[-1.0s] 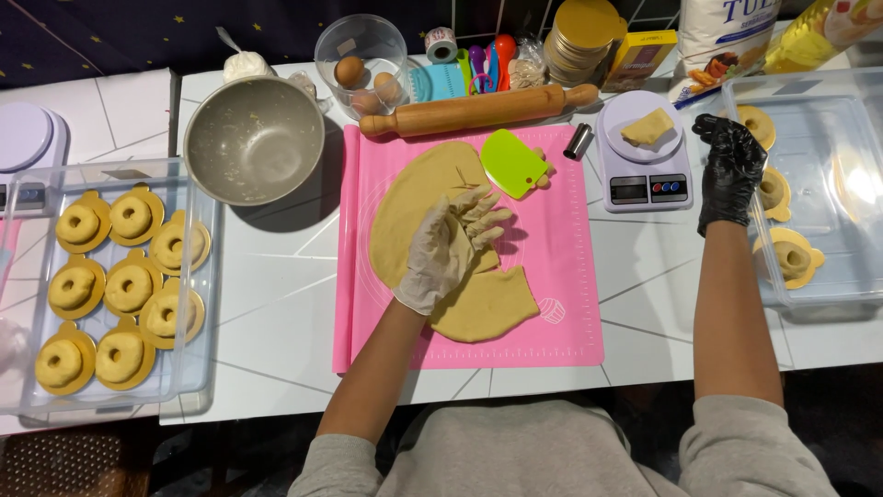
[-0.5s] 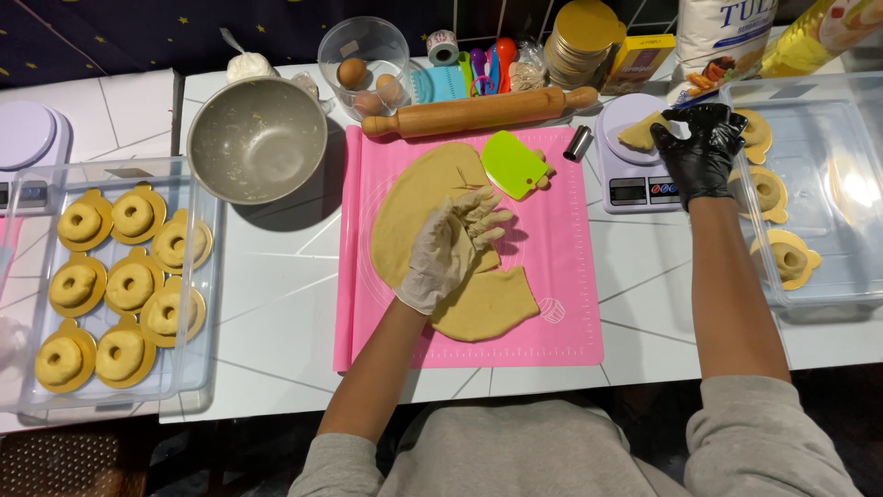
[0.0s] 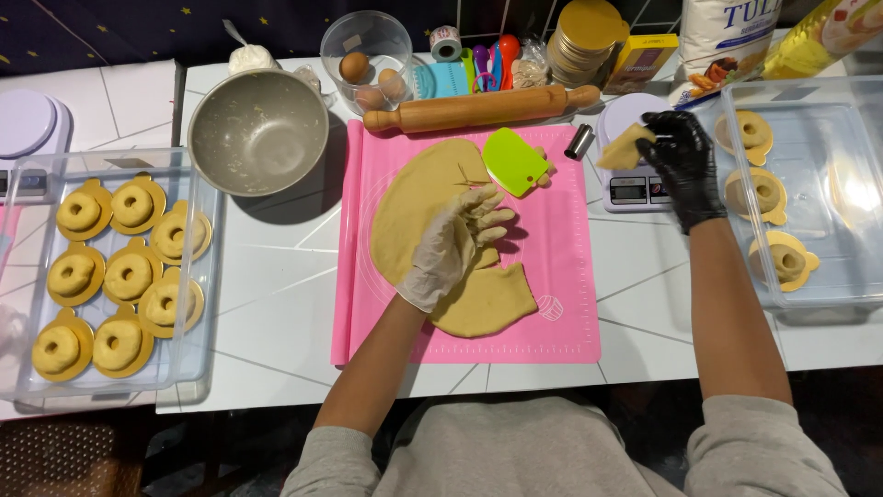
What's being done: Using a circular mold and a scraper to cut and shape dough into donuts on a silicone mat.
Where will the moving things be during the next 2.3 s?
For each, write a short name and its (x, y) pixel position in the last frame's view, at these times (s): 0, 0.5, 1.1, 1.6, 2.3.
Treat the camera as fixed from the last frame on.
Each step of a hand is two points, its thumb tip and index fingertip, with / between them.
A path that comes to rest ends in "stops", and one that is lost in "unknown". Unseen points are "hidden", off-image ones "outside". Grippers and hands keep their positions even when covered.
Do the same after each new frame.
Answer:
small piece of dough: (624, 148) (522, 218) (526, 228) (527, 230) (518, 234)
green dough scraper: (515, 160) (515, 160) (509, 162) (563, 173) (533, 205)
left hand: (459, 201)/(496, 192) (490, 211)/(493, 194) (515, 252)/(516, 218) (521, 251)/(518, 219) (523, 258)/(521, 229)
right hand: (635, 145)/(652, 123) (517, 226)/(518, 198) (503, 177)/(535, 144) (563, 182)/(576, 162) (544, 230)/(552, 195)

